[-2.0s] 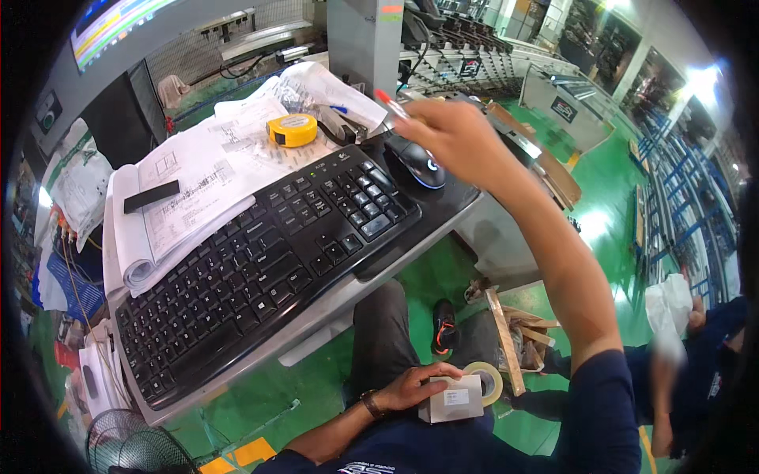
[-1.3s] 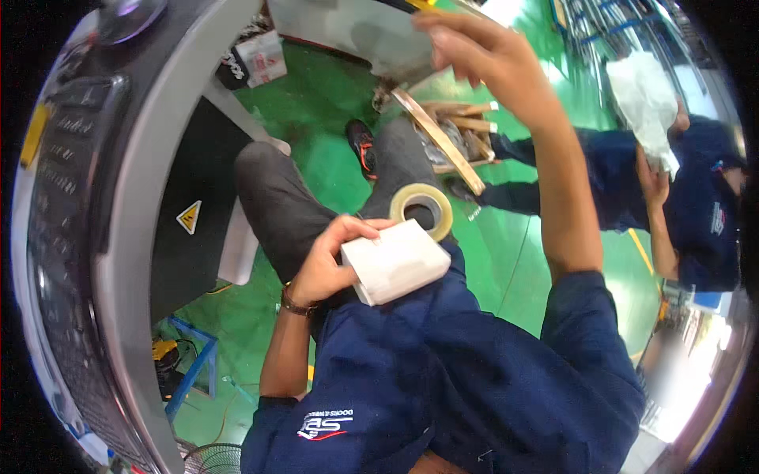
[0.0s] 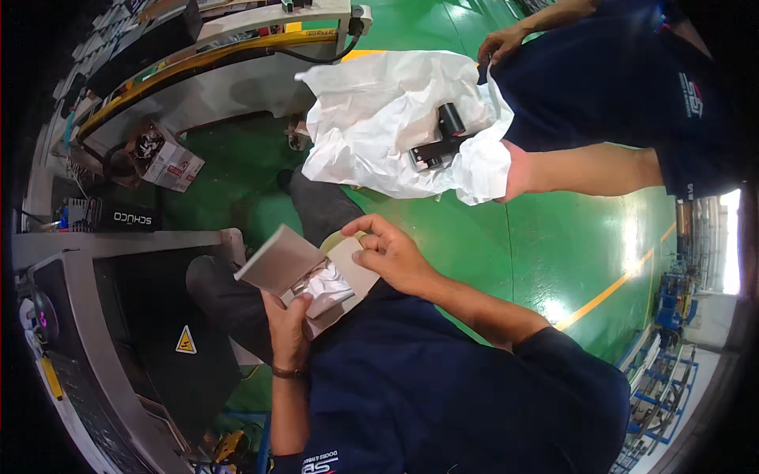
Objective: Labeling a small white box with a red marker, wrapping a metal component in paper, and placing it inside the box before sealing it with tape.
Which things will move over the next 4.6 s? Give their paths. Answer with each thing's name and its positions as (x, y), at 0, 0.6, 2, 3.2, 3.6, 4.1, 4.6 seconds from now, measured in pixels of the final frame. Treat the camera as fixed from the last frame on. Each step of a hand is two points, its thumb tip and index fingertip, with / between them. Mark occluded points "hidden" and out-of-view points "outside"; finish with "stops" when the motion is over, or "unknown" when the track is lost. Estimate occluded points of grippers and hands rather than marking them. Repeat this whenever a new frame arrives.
small white cardboard box: (318, 284) (341, 288) (346, 307) (346, 307) (346, 302) (330, 287) (337, 305)
white wrapping paper: (397, 124) (407, 113) (327, 225) (341, 235) (366, 196) (330, 339) (361, 294)
black metal component: (441, 139) (449, 112) hidden hidden hidden hidden hidden
left hand: (305, 294)/(276, 264) (294, 275)/(311, 269) (335, 254)/(340, 240) (323, 230)/(335, 222) (300, 230)/(332, 222) (322, 292)/(325, 238) (326, 302)/(331, 255)
right hand: (356, 257)/(346, 231) (458, 148)/(421, 131) (353, 253)/(352, 193) (343, 243)/(336, 219) (371, 205)/(366, 191) (343, 352)/(321, 323) (370, 296)/(353, 281)

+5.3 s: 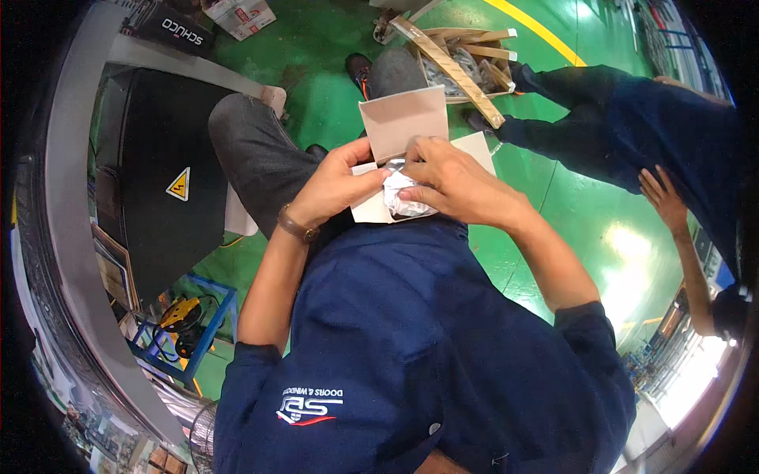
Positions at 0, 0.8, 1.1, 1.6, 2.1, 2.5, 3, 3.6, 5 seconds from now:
small white cardboard box: (406, 172) (405, 171) (416, 174) (412, 168) (433, 183) (429, 182) (428, 183) (368, 176) (248, 242)
roll of clear packing tape: (428, 139) (428, 139) (428, 139) (428, 139) (428, 139) (428, 139) (428, 139) (428, 168) (354, 179)
white wrapping paper: (404, 194) (415, 188) (416, 188) (405, 188) (428, 208) hidden hidden hidden hidden
left hand: (389, 176)/(398, 152) (391, 180)/(390, 152) (390, 177)/(392, 154) (370, 122)/(384, 118) (409, 174)/(412, 142) (389, 220)/(422, 184) (407, 223)/(429, 179) (325, 185)/(333, 150) (324, 213)/(296, 161)
right hand: (407, 194)/(410, 178) (444, 190)/(435, 158) (443, 173)/(459, 101) (431, 174)/(435, 131) (454, 183)/(446, 135) (445, 210)/(435, 191) (439, 210)/(427, 186) (439, 181)/(446, 135) (412, 207)/(390, 176)

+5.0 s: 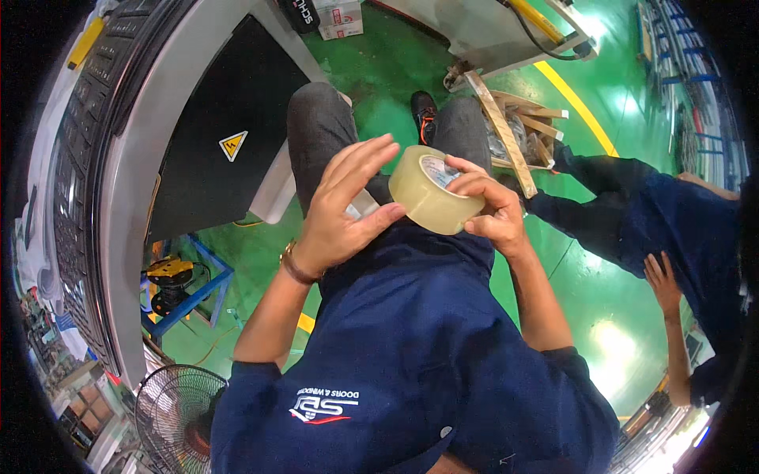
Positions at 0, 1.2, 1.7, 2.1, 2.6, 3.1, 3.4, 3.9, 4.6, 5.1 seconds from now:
small white cardboard box: (362, 207) (362, 207) (362, 207) (362, 207) (362, 207) (362, 207) (362, 207) (362, 207) (330, 221) (329, 224)
roll of clear packing tape: (435, 190) (431, 188) (429, 210) (433, 216) (437, 217) (434, 214) (435, 213) (412, 222) (364, 242) (367, 233)
left hand: (400, 209)/(395, 155) (447, 217)/(417, 136) (445, 231)/(422, 161) (449, 237)/(425, 169) (454, 237)/(428, 171) (449, 228)/(426, 174) (444, 217)/(438, 186) (328, 159)/(326, 159) (326, 193)/(318, 197) (328, 222)/(333, 196)
right hand: (468, 231)/(455, 201) (467, 203)/(452, 170) (464, 208)/(458, 191) (469, 213)/(466, 200) (472, 208)/(470, 196) (470, 216)/(477, 203) (460, 202)/(467, 190) (414, 248)/(416, 236) (346, 237)/(354, 239) (357, 219)/(353, 230)

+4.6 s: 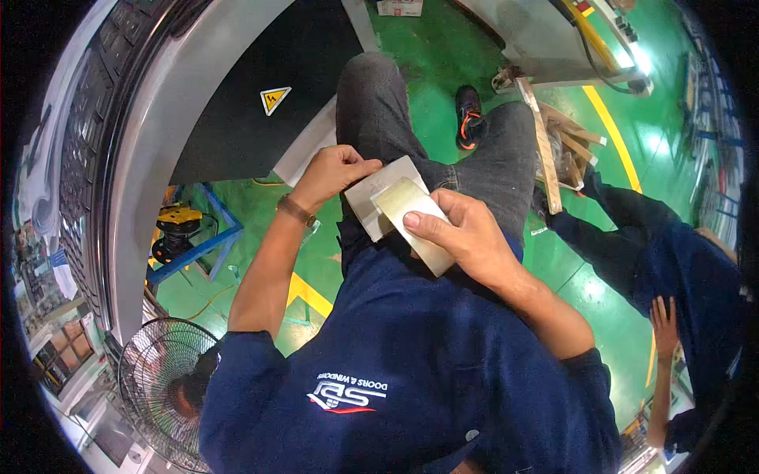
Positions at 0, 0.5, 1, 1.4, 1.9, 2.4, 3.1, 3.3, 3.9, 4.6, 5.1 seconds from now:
small white cardboard box: (379, 196) (383, 198) (349, 168) (351, 166) (370, 138) (368, 140) (375, 138) (372, 141) (442, 113) (238, 248) (429, 15)
roll of clear packing tape: (415, 225) (421, 217) (375, 155) (371, 146) (410, 184) (416, 191) (418, 188) (418, 178) (591, 175) (637, 300) (622, 290)
left hand: (373, 166)/(363, 169) (374, 196)/(384, 170) (320, 152)/(327, 140) (363, 170)/(336, 132) (383, 173)/(341, 116) (375, 169)/(333, 115) (400, 154)/(357, 89) (393, 150)/(361, 89) (546, 195)/outside outside outside
right hand: (407, 216)/(406, 220) (421, 200)/(407, 210) (363, 128)/(361, 152) (363, 111)/(366, 134) (397, 159)/(405, 187) (399, 173)/(413, 193) (399, 176)/(431, 176) (402, 175)/(429, 151) (579, 236)/(590, 210) unknown

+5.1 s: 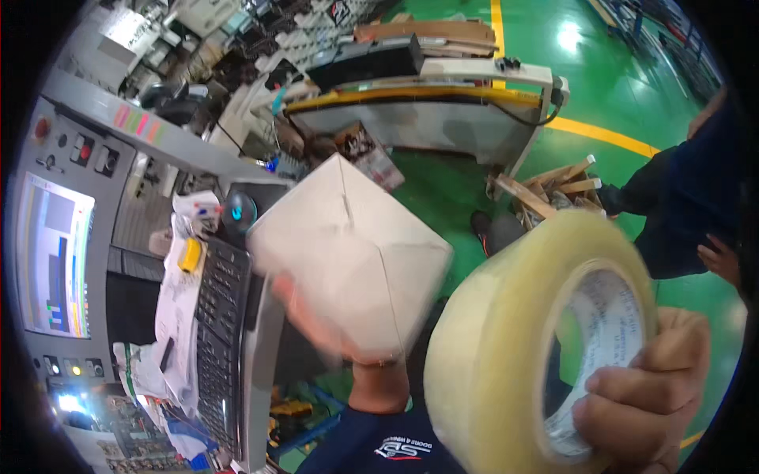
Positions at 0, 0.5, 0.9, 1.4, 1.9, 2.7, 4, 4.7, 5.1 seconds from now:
small white cardboard box: (353, 258) (393, 307) (415, 324) (433, 323) (435, 330) (422, 264) (551, 194) stops
roll of clear packing tape: (543, 350) (548, 138) (542, 66) (471, 31) (362, 34) hidden (385, 45) hidden hidden
left hand: (283, 291)/(308, 249) (350, 282)/(377, 253) (381, 279)/(402, 267) (396, 262)/(415, 255) (388, 282)/(409, 274) (394, 237)/(382, 232) (460, 323)/(450, 306) (373, 349)/(339, 342) (371, 355)/(335, 351)
right hand: (570, 468)/outside (564, 129)/(582, 125) (542, 71)/(550, 68) (477, 44)/(480, 40) (371, 43)/(372, 38) (401, 267)/(387, 231) (541, 257)/(532, 267) (484, 266)/(494, 233) (482, 255)/(488, 223)

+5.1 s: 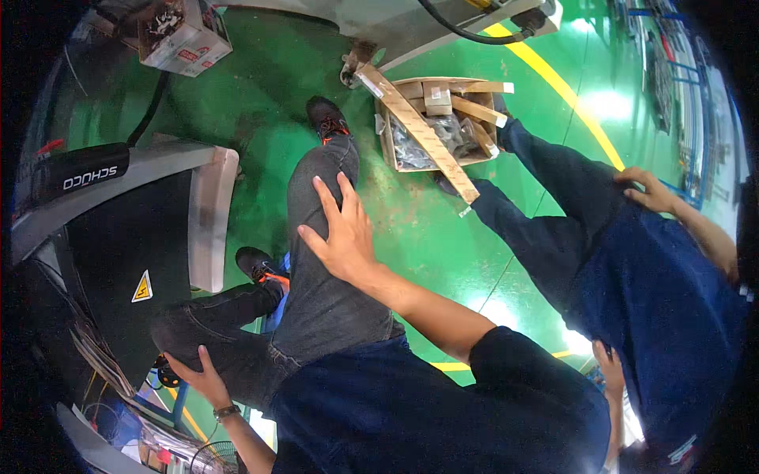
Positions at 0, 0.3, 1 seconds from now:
left hand: (197, 348)/(165, 352) (198, 349)/(164, 352) (205, 365)/(174, 374)
right hand: (306, 230)/(322, 179) (301, 229)/(315, 177) (287, 229)/(296, 182)

